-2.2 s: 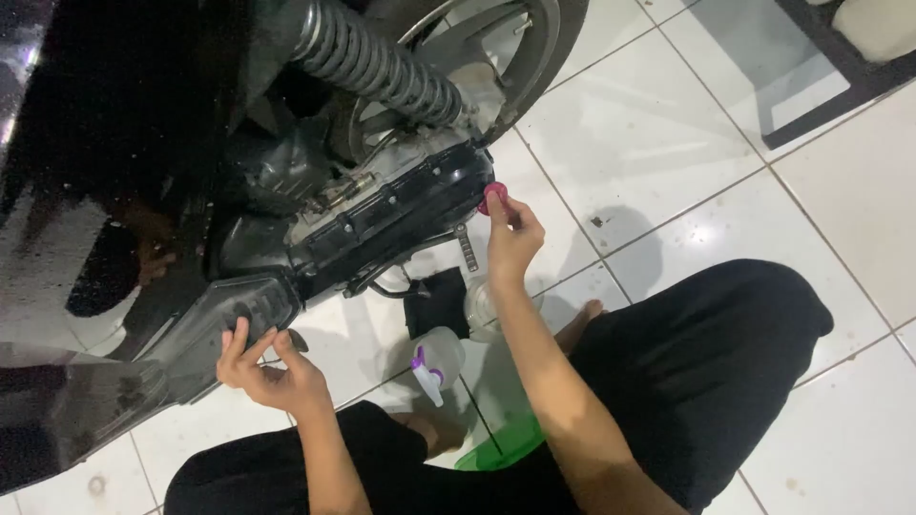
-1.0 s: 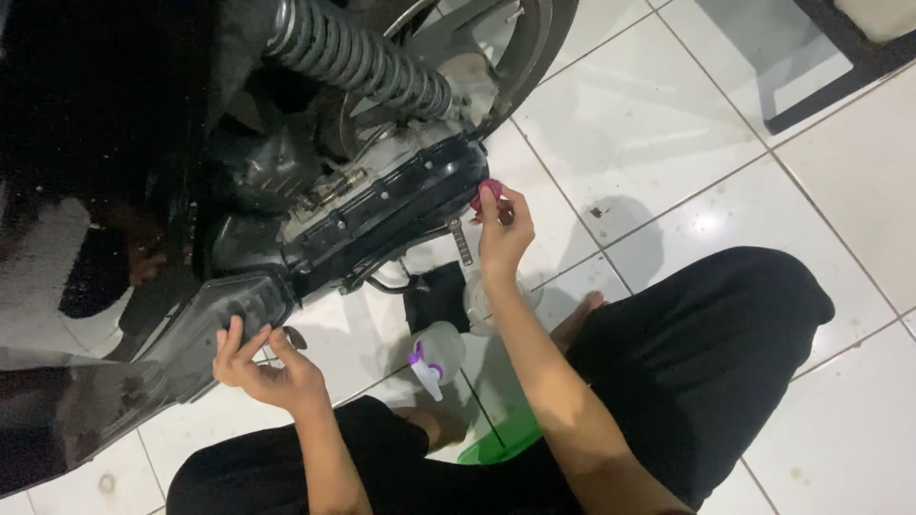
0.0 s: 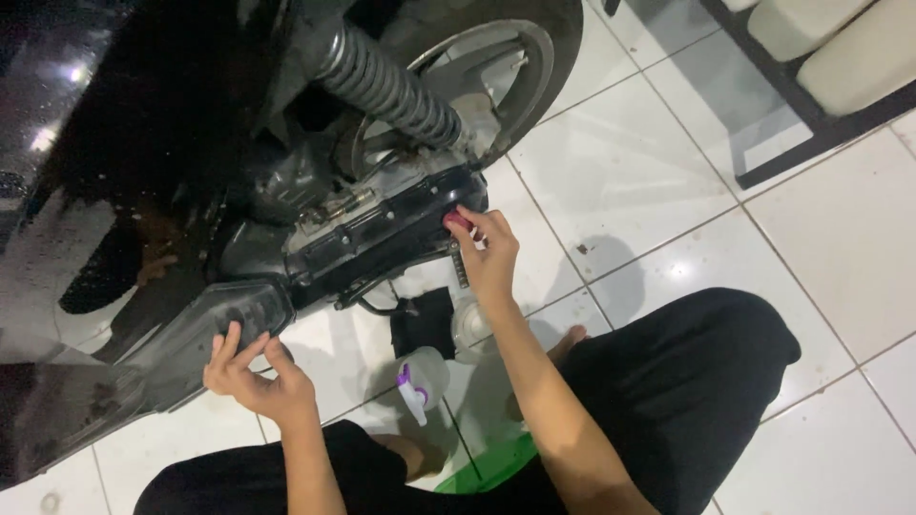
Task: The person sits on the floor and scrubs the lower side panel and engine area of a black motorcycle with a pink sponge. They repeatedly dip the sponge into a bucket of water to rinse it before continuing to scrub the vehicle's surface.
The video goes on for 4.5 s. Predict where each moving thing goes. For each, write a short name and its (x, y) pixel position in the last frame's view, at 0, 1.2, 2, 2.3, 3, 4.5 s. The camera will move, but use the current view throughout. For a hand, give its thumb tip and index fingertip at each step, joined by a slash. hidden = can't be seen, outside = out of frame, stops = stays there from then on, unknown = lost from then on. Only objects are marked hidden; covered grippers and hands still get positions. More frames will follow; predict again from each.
pink sponge: (457, 220) (418, 211) (408, 216) (403, 219) (371, 238) (458, 322)
right hand: (451, 223)/(456, 209) (411, 214)/(415, 197) (399, 217)/(404, 208) (389, 226)/(399, 212) (364, 243)/(368, 227) (454, 321)/(455, 315)

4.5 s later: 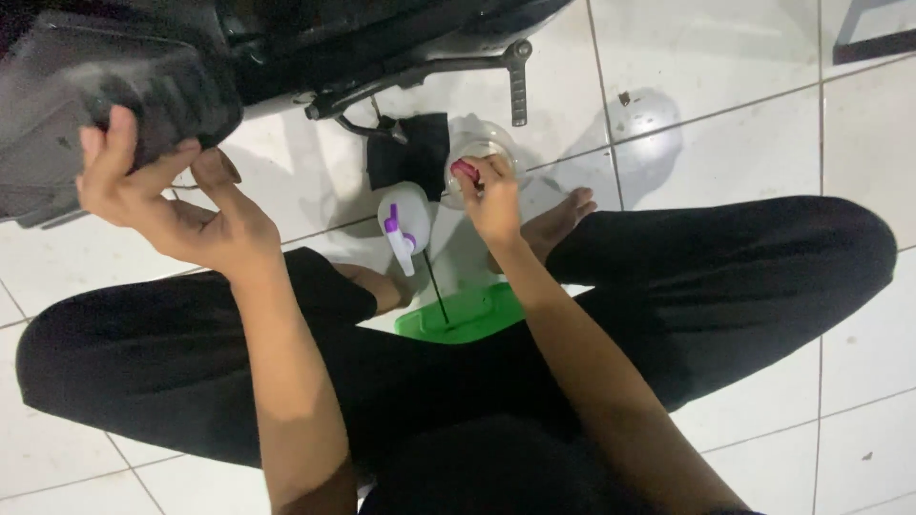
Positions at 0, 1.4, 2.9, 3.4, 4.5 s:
pink sponge: (465, 172) (468, 176) (469, 174) (460, 149) (375, 12)
right hand: (460, 169)/(463, 161) (463, 182)/(474, 151) (471, 176)/(472, 163) (442, 145)/(456, 126) (356, 15)/outside

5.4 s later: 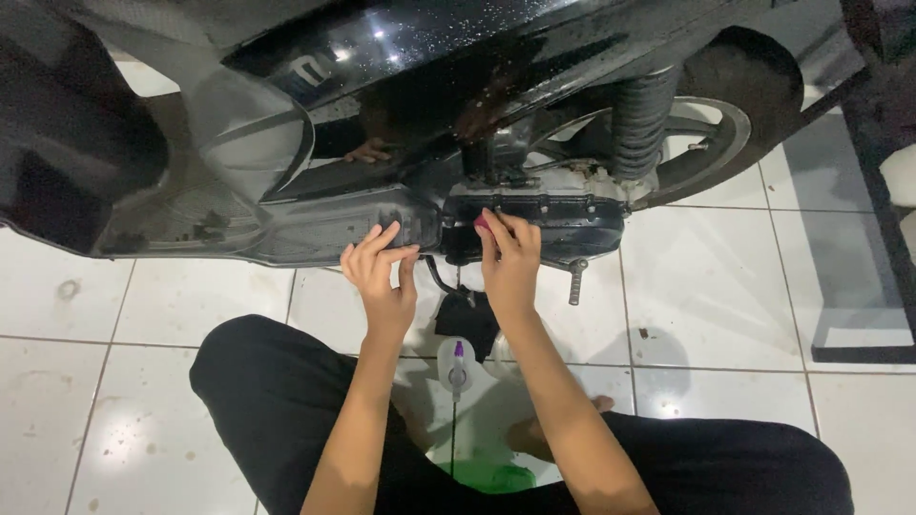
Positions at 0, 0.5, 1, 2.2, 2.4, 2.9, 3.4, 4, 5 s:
pink sponge: (482, 225) (465, 228) (458, 214) (469, 213) (468, 213) (473, 214) stops
right hand: (480, 230)/(486, 213) (461, 227)/(464, 211) (451, 215)/(457, 200) (466, 214)/(469, 203) (465, 219)/(468, 204) (468, 216)/(470, 205) (469, 213)/(472, 205) stops

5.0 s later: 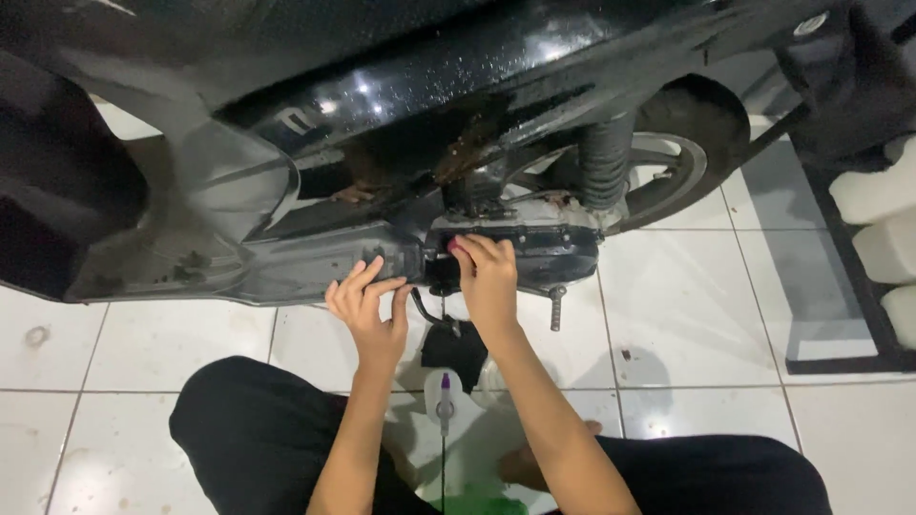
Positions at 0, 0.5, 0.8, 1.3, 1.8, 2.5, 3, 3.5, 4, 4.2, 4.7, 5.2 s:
pink sponge: (455, 246) (455, 250) (462, 251) (463, 253) (463, 255) (481, 253) (486, 249) (496, 240) (497, 249) (491, 244) (498, 249) (488, 249)
right hand: (454, 247)/(457, 237) (453, 254)/(456, 245) (461, 257)/(464, 246) (464, 256)/(467, 247) (465, 259)/(468, 249) (482, 257)/(486, 248) (486, 252)/(489, 245) (494, 240)/(499, 234) (492, 251)/(501, 245) (486, 247)/(491, 238) (497, 250)/(500, 244) (485, 255)/(489, 246)

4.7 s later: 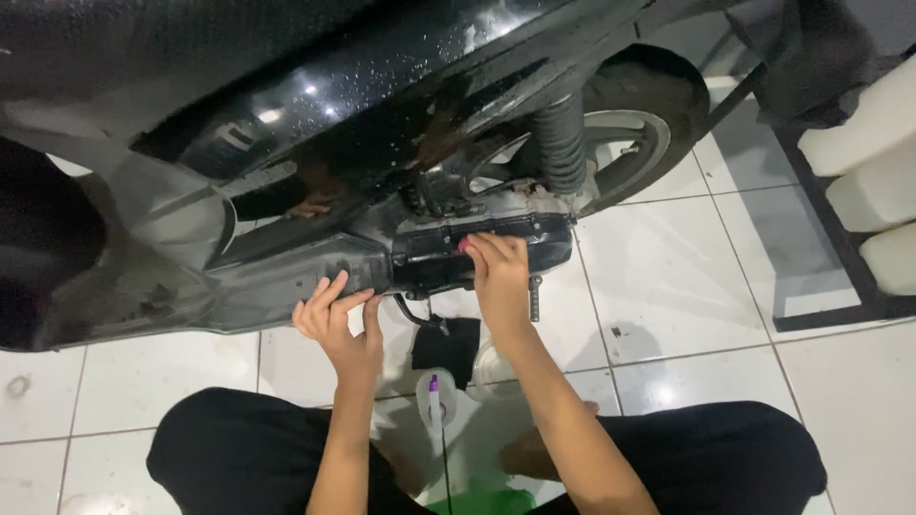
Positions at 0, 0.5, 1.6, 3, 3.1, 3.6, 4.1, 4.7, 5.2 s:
pink sponge: (465, 245) (455, 246) (473, 249) (491, 245) (499, 240) (501, 239) (505, 228) (513, 229) (503, 235)
right hand: (464, 246)/(467, 239) (452, 252)/(455, 242) (473, 254)/(476, 245) (490, 252)/(492, 243) (503, 245)/(501, 235) (505, 244)/(505, 234) (511, 230)/(509, 222) (518, 229)/(516, 222) (507, 240)/(507, 230)

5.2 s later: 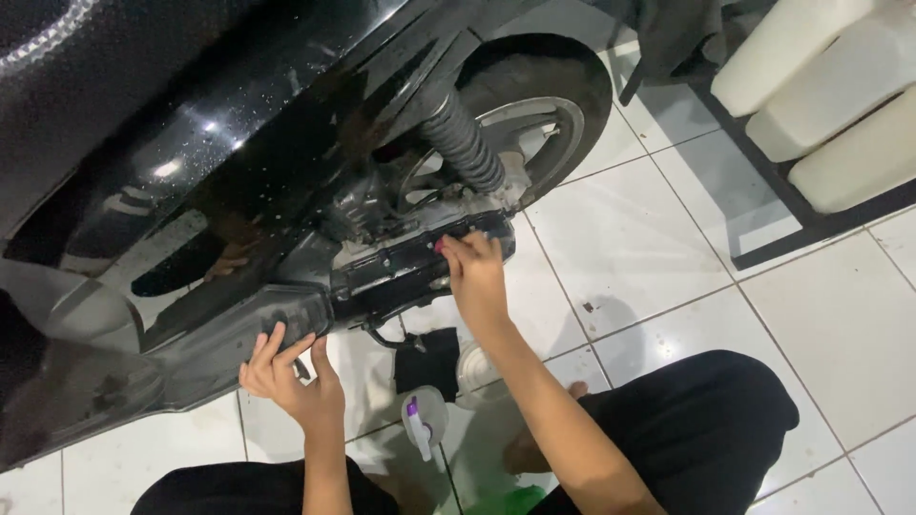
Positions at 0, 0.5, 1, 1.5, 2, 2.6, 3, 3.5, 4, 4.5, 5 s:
pink sponge: (441, 246) (447, 249) (439, 259) (419, 273) (412, 279) (384, 293) (372, 299) (365, 300) (355, 307) (362, 303) (389, 290)
right hand: (446, 249)/(444, 239) (449, 257)/(449, 243) (442, 268)/(439, 255) (422, 278)/(420, 267) (423, 283)/(414, 278) (389, 298)/(380, 293) (377, 301)/(370, 294) (373, 304)/(361, 298) (367, 314)/(359, 313) (369, 307)/(359, 306) (395, 295)/(390, 288)

